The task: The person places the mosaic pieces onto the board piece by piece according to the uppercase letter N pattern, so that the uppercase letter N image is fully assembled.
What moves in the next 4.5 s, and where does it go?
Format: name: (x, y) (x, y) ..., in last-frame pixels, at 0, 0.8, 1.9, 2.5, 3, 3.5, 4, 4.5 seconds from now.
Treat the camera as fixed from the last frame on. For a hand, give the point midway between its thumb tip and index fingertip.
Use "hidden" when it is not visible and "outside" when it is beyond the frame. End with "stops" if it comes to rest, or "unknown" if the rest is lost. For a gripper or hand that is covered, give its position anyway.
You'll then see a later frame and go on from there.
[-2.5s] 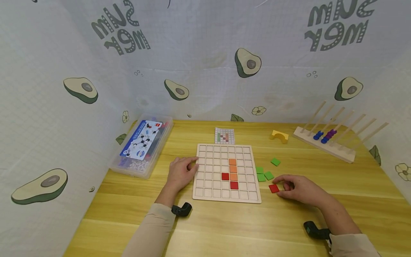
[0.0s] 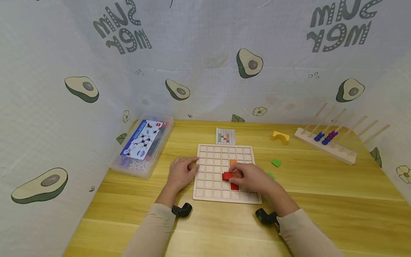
red square mosaic tile: (228, 176) (219, 169) stops
right hand: (238, 179) (227, 172) (232, 169) (253, 163) (272, 160) (282, 162) (286, 164) (286, 165)

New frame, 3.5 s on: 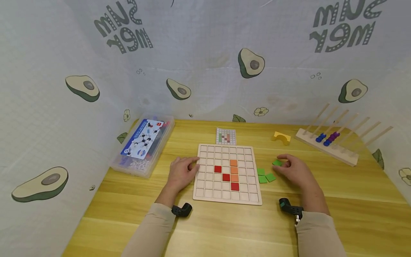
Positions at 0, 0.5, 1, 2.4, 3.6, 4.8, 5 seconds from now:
green square mosaic tile: (277, 163) (277, 164) (277, 164) (252, 161) (216, 164) (210, 162) (210, 162)
right hand: (283, 162) (287, 165) (287, 166) (262, 164) (224, 166) (218, 164) (218, 163)

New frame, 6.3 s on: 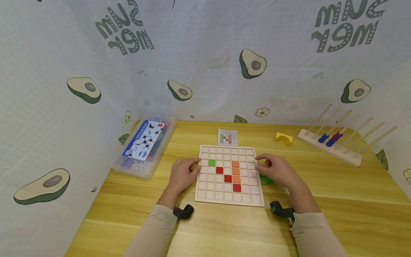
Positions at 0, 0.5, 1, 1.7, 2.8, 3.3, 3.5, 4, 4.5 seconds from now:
green square mosaic tile: (272, 179) (272, 179) (272, 179) (273, 179) (272, 177) (270, 175) (268, 174) (252, 173) (235, 172)
right hand: (264, 165) (275, 169) (280, 176) (281, 180) (282, 179) (279, 177) (277, 177) (261, 175) (245, 176)

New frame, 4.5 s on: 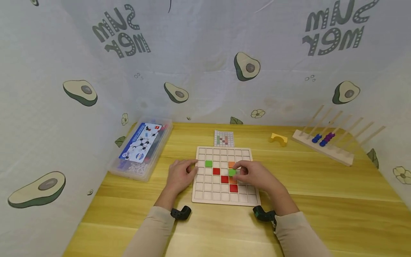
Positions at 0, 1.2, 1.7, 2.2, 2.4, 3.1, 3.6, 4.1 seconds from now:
green square mosaic tile: (232, 172) (210, 171) stops
right hand: (241, 176) (218, 173) (216, 173) (216, 173) (216, 173) (230, 171) (250, 172) (265, 172)

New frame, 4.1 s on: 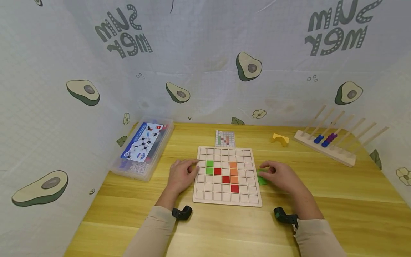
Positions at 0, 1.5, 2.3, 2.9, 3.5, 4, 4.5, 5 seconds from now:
green square mosaic tile: (260, 173) (261, 172) (261, 171) (253, 170) (236, 174) (226, 176) (215, 180) (211, 180)
right hand: (267, 173) (273, 174) (272, 173) (264, 172) (248, 177) (236, 179) (225, 183) (220, 182)

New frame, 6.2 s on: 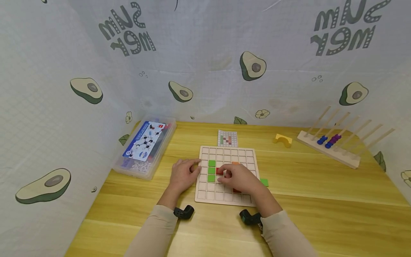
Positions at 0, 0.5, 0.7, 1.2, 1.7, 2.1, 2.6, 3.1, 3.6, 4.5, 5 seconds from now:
green square mosaic tile: (265, 182) (265, 182) (265, 182) (265, 182) (265, 182) (265, 183) (264, 180) (248, 182) (236, 184) (213, 188) (211, 187)
right hand: (226, 179) (250, 176) (259, 177) (270, 183) (272, 185) (273, 186) (273, 183) (258, 186) (245, 188) (222, 192) (220, 190)

